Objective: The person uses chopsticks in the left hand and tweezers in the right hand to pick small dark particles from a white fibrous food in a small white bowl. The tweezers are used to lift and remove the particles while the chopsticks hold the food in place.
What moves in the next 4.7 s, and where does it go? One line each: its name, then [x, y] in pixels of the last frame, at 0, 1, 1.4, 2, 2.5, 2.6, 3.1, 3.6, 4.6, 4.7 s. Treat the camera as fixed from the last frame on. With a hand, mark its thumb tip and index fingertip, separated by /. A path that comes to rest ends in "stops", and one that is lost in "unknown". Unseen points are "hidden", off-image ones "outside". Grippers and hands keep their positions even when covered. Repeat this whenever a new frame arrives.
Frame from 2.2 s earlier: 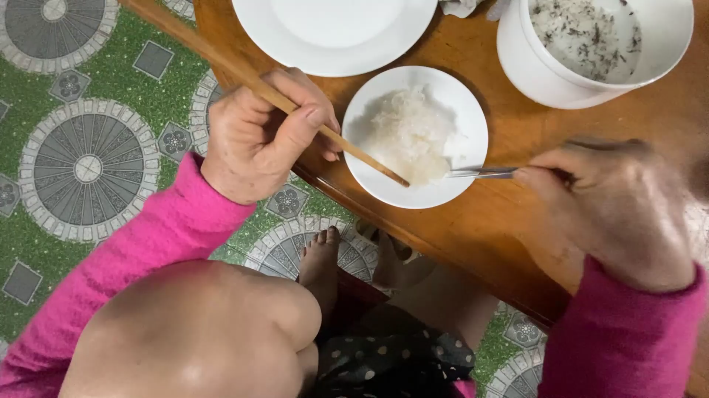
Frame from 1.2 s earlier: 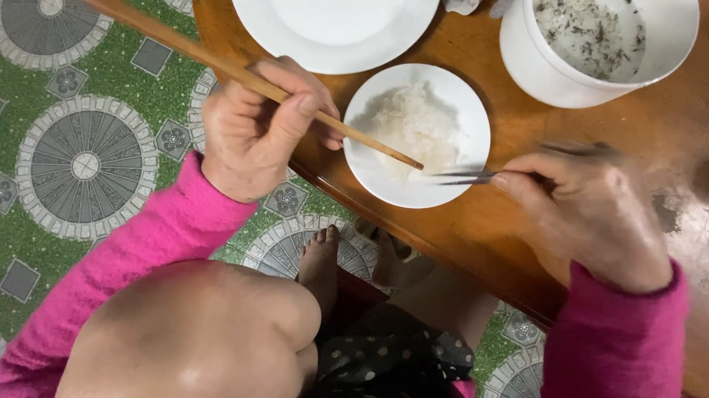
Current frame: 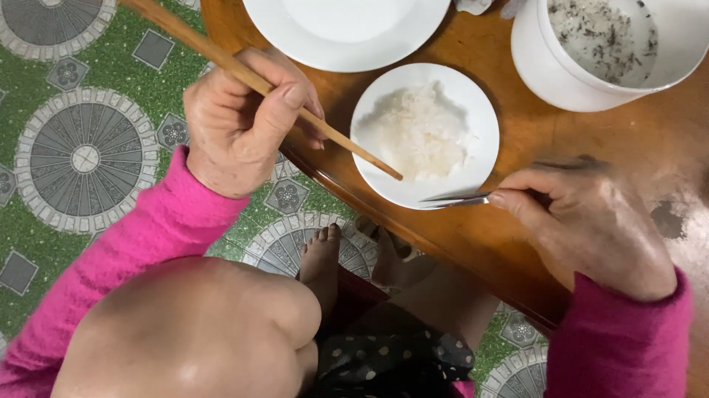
metal tweezers: [479, 199] [474, 185] [470, 186] [495, 194] [492, 189] [489, 191] [494, 179] [494, 177] [482, 166] [483, 163]
left hand: [296, 83]/[300, 99] [298, 78]/[301, 94] [291, 76]/[295, 89] [303, 82]/[304, 100] [305, 82]/[306, 96] [304, 82]/[306, 99] [291, 71]/[295, 88] [309, 83]/[310, 98] [317, 92]/[324, 100] [322, 91]/[328, 98]
right hand: [494, 197]/[499, 196] [486, 188]/[488, 181] [480, 188]/[481, 182] [514, 192]/[517, 184] [510, 186]/[516, 187] [508, 187]/[510, 192] [513, 179]/[516, 183] [513, 180]/[516, 177] [489, 166]/[505, 161] [491, 160]/[509, 157]

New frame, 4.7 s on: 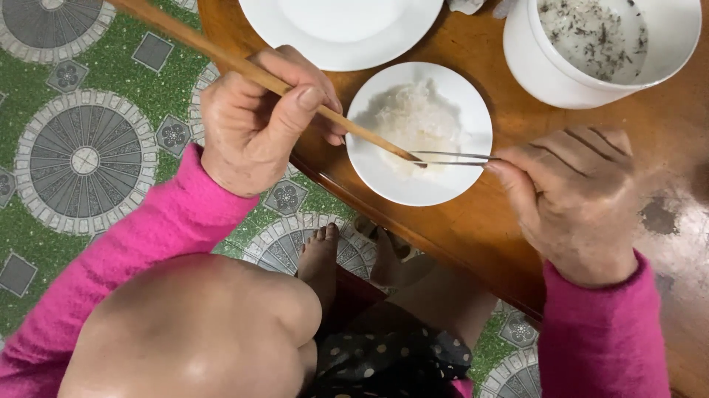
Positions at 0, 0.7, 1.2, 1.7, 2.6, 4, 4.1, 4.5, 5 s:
wooden chopstick: [264, 78] [253, 69] [267, 71] [251, 69] [275, 73] [202, 39] [202, 36] [220, 42] [200, 59]
metal tweezers: [476, 160] [490, 151] [469, 157] [474, 154] [467, 158] [509, 122] [504, 120] [494, 104] [491, 115]
left hand: [314, 88]/[321, 95] [285, 66]/[291, 79] [310, 70]/[306, 83] [293, 63]/[290, 77] [308, 62]/[297, 76] [228, 16]/[236, 32] [232, 17]/[237, 25] [257, 29]/[261, 37] [217, 44]/[236, 61]
right hand: [484, 157]/[502, 154] [493, 147]/[516, 149] [475, 157]/[493, 156] [477, 154]/[499, 156] [472, 162]/[492, 159] [515, 127]/[535, 128] [512, 120]/[521, 126] [518, 109]/[517, 102] [513, 117]/[512, 116]

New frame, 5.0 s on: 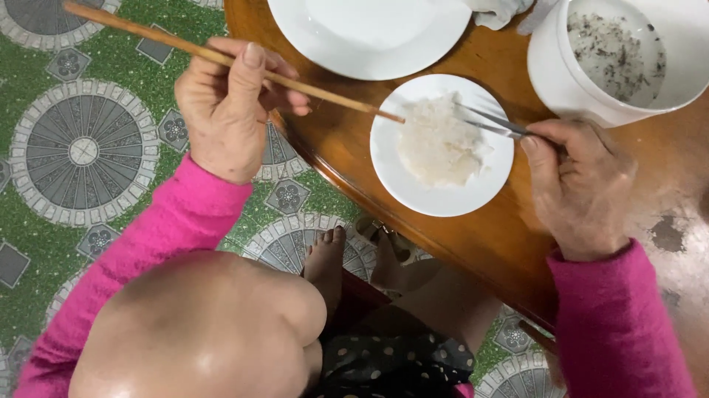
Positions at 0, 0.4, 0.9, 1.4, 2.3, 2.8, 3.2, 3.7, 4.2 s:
wooden chopstick: [236, 63] [195, 68] [200, 69] [214, 71] [219, 74] [193, 63] [216, 80] [170, 60] [148, 66]
metal tweezers: [512, 129] [507, 136] [506, 136] [508, 134] [505, 140] [502, 143] [501, 145] [424, 121] [379, 102]
left hand: [255, 50]/[269, 66] [228, 55]/[239, 69] [229, 53]/[238, 71] [244, 59]/[256, 77] [265, 71]/[273, 77] [158, 33]/[194, 53] [166, 33]/[199, 66] [115, 31]/[167, 46] [99, 42]/[145, 49]
right hand: [534, 133]/[533, 132] [530, 140]/[528, 136] [529, 139]/[527, 138] [533, 138]/[534, 138] [521, 141]/[526, 138] [514, 142]/[523, 141] [515, 144]/[525, 145] [413, 119]/[444, 120] [385, 93]/[400, 113]

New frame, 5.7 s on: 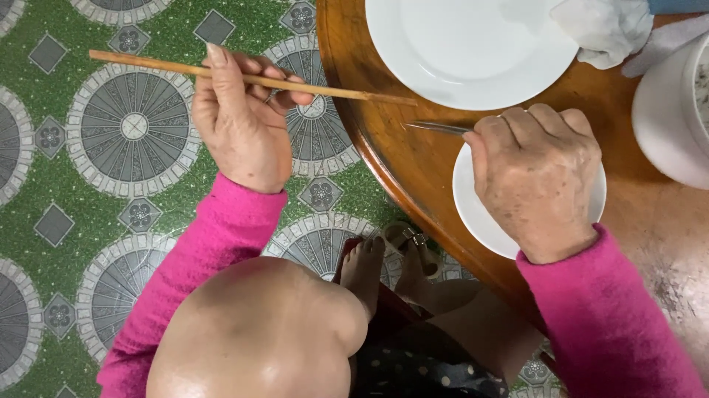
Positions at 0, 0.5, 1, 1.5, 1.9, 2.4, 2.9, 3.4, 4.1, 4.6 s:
wooden chopstick: [254, 80] [251, 80] [252, 79] [252, 81] [303, 59] [557, 30] [516, 13] [492, 29] [487, 23] [488, 3]
metal tweezers: [462, 132] [461, 136] [463, 134] [488, 139] [596, 152] outside outside outside outside outside
left hand: [213, 54]/[254, 65] [212, 54]/[250, 66] [214, 54]/[253, 68] [216, 54]/[255, 72] [297, 28]/[326, 58] [618, 14]/[572, 51] [547, 6]/[543, 32] outside/[504, 35] outside/[505, 33] outside/[518, 32]
right hand: [475, 123]/[495, 148] [472, 127]/[491, 150] [478, 124]/[500, 152] [511, 135]/[526, 150] [636, 159]/[637, 186] outside outside outside outside outside

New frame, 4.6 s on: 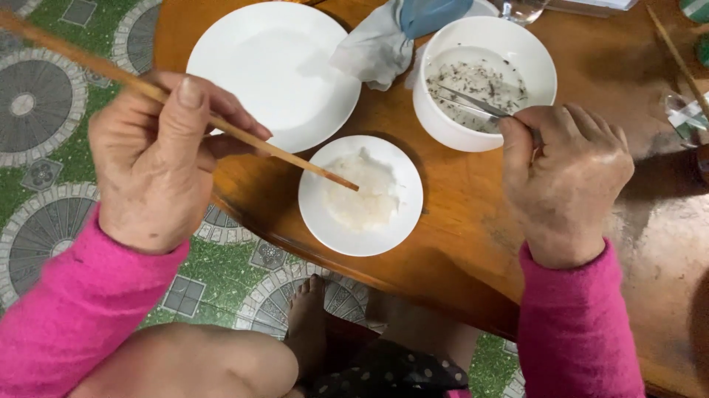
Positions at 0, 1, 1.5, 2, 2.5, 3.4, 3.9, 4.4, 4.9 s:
wooden chopstick: [172, 103] [174, 99] [222, 117] [218, 110] [234, 117] [245, 128] [226, 118] [227, 116] [233, 117]
metal tweezers: [491, 113] [472, 146] [443, 163] [427, 153] [417, 158] [415, 170] [422, 165] [427, 161] [428, 161]
left hand: [198, 88]/[227, 107] [196, 82]/[223, 102] [238, 98]/[257, 116] [228, 91]/[246, 115] [243, 99]/[252, 107] [270, 117]/[286, 134] [269, 113]/[281, 123] [261, 108]/[271, 119] [263, 109]/[274, 124]
right hand: [507, 111]/[519, 131] [489, 141]/[489, 160] [454, 158]/[458, 163] [433, 142]/[440, 156] [428, 149]/[435, 166] [430, 169]/[435, 178] [436, 161]/[434, 163] [444, 154]/[441, 162] [445, 157]/[444, 165]

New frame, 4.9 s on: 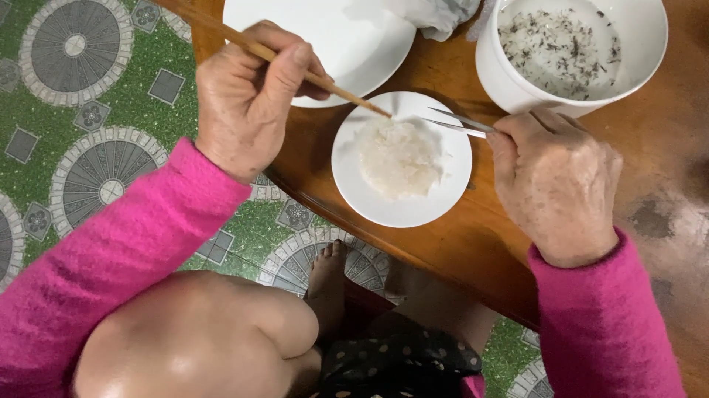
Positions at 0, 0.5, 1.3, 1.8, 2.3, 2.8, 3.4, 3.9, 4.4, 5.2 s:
wooden chopstick: [269, 54] [271, 48] [301, 52] [308, 46] [304, 57] [312, 56] [258, 49] [285, 59] [287, 58] [273, 76]
left hand: [303, 46]/[313, 67] [305, 39]/[316, 57] [329, 41]/[334, 56] [333, 34]/[338, 48] [319, 39]/[328, 52] [329, 41]/[337, 56] [271, 28]/[291, 53] [306, 47]/[317, 61] [312, 48]/[319, 65] [285, 43]/[290, 72]
right hand: [504, 127]/[501, 136] [505, 125]/[504, 131] [512, 125]/[510, 135] [509, 127]/[505, 133] [511, 128]/[509, 136] [519, 130]/[514, 137] [525, 133]/[516, 142] [520, 131]/[511, 136] [529, 135]/[516, 138] [525, 133]/[517, 135]

